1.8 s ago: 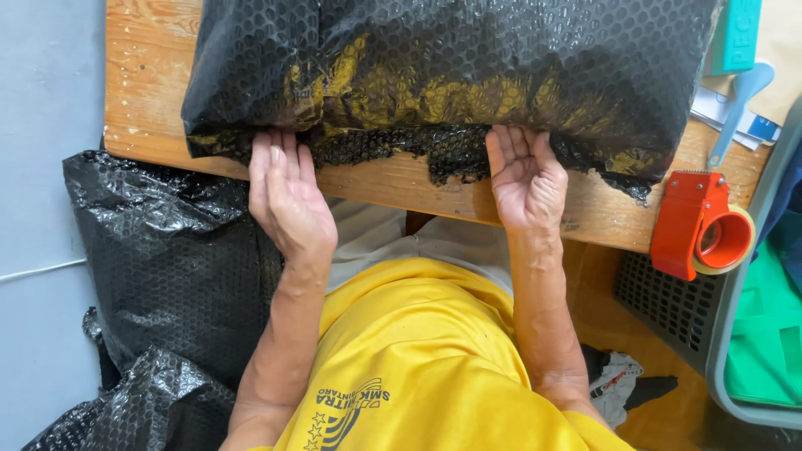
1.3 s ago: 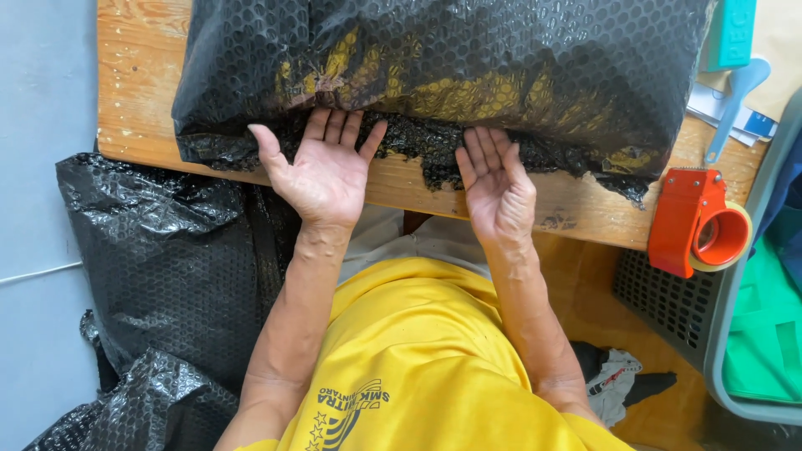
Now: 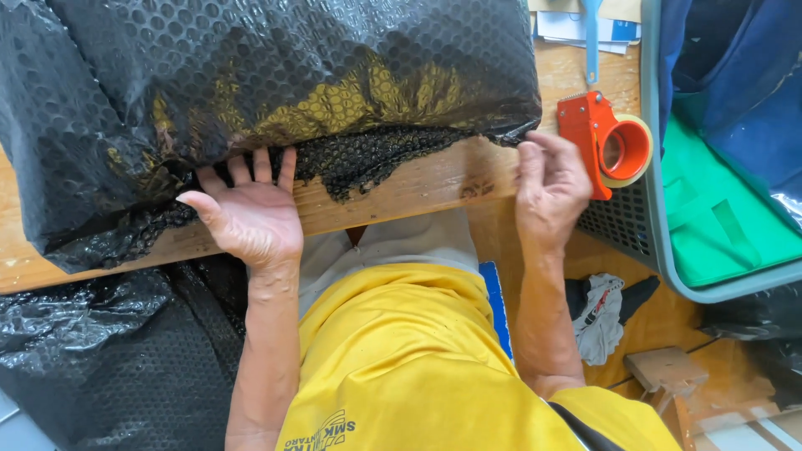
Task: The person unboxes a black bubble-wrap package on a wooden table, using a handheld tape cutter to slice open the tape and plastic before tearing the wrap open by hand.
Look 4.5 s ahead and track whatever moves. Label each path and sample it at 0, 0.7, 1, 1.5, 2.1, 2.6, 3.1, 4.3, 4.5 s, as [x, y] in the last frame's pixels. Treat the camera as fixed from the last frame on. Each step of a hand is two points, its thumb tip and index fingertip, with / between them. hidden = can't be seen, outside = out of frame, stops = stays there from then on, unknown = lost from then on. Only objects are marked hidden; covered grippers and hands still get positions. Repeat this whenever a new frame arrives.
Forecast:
black bubble-wrap package: [269, 100] [254, 110] [253, 106] [262, 112] [255, 106] [264, 117] [258, 118] [273, 113] [276, 115]
left hand: [180, 196]/[193, 159] [443, 159]/[442, 135] [417, 148]/[427, 153] [360, 178]/[368, 178] [350, 130]/[364, 118] [373, 182]/[379, 179] [359, 200]/[371, 196] [313, 166]/[314, 135] [315, 168]/[318, 132]
right hand: [527, 141]/[526, 137] [469, 107]/[530, 50] [481, 95]/[530, 26] [480, 89]/[531, 37] [483, 108]/[548, 39] [372, 152]/[352, 132] [328, 138]/[317, 131] [340, 205]/[330, 180] [347, 190]/[346, 185]

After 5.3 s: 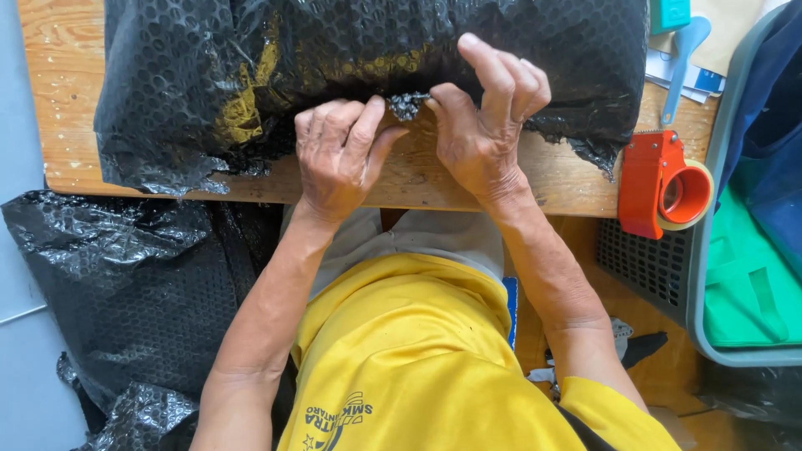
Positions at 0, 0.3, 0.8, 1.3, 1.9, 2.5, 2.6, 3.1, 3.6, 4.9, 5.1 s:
black bubble-wrap package: [366, 73] [371, 67] [373, 77] [370, 93] stops
orange tape dispenser: [660, 185] [660, 185] [660, 185] [662, 173] [643, 250] [656, 161] [652, 166] stops
left hand: [404, 123]/[380, 101] [396, 81]/[393, 81] [411, 156]/[417, 140] [453, 215]/[450, 203] [454, 215]/[458, 200] [457, 222]/[459, 197] [458, 219]/[459, 197] [459, 219]/[457, 204] [441, 231]/[440, 213] [432, 222]/[429, 202] [431, 224]/[430, 204]
right hand: [432, 94]/[437, 95] [434, 72]/[442, 78] [467, 129]/[478, 120] [633, 180]/[672, 191] [632, 250]/[642, 252] [621, 166]/[659, 176] [625, 172]/[670, 169] [467, 225]/[484, 208] [477, 221]/[491, 212] [522, 220]/[536, 194] [593, 208]/[619, 188]

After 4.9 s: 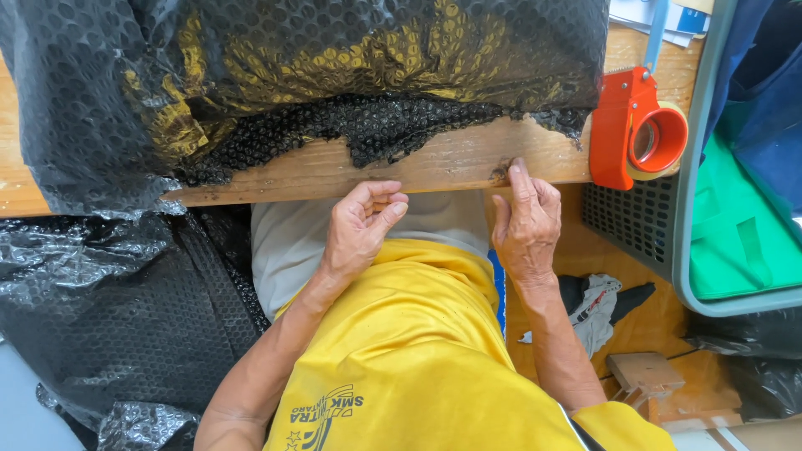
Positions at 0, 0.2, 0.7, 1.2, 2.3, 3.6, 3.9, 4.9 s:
orange tape dispenser: [633, 130] [633, 130] [638, 126] [473, 242] [413, 250] [410, 248] [425, 225] [623, 129]
piece of clear tape: hidden hidden hidden hidden [362, 187] hidden hidden [419, 208]
left hand: [403, 207]/[399, 185] [402, 210]/[399, 188] [418, 213]/[420, 196] [411, 192]/[444, 187] [354, 178]/[352, 162] [388, 228]/[387, 220] [462, 348]/[470, 341] [333, 239]/[388, 150]
right hand: [497, 196]/[511, 167] [570, 179]/[597, 154] [622, 135]/[641, 153] [483, 240]/[475, 245] [417, 257]/[424, 260] [400, 259]/[418, 255] [421, 238]/[437, 246] [498, 180]/[499, 156]

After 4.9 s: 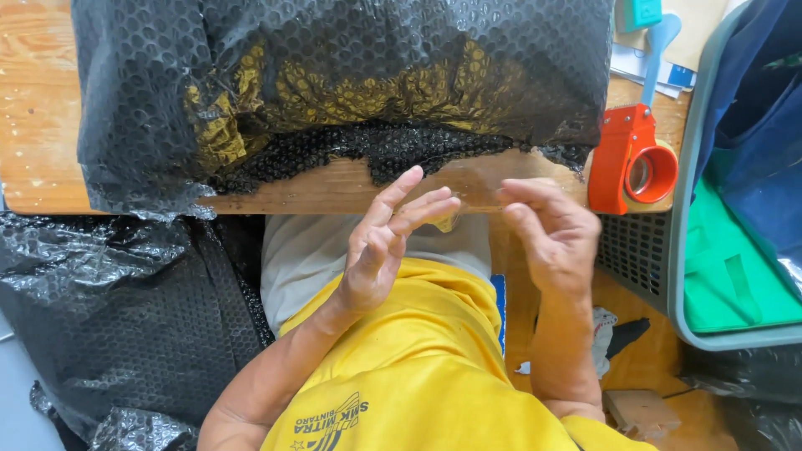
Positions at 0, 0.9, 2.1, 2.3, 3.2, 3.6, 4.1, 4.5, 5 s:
black bubble-wrap package: [341, 88] [341, 88] [336, 89] [337, 85] [329, 79] [328, 73] [323, 73] [320, 71] [317, 69]
piece of clear tape: [442, 220] [427, 243] [399, 50] [408, 41] [438, 9] outside [430, 28] [435, 24] [449, 20]
left hand: [365, 243]/[414, 168] [454, 280]/[416, 224] [380, 165]/[383, 164] [381, 163]/[384, 161] [376, 137]/[377, 141] [370, 92]/[371, 105] [390, 75]/[363, 81] [385, 93]/[365, 78] [383, 69]/[369, 68]
right hand: [512, 201]/[514, 180] [439, 244]/[442, 249] [441, 62]/[410, 75] [440, 55]/[416, 63] [384, 103]/[456, 35] [405, 105]/[493, 19] [422, 82]/[457, 41] [422, 75]/[459, 33] [420, 83]/[468, 33]

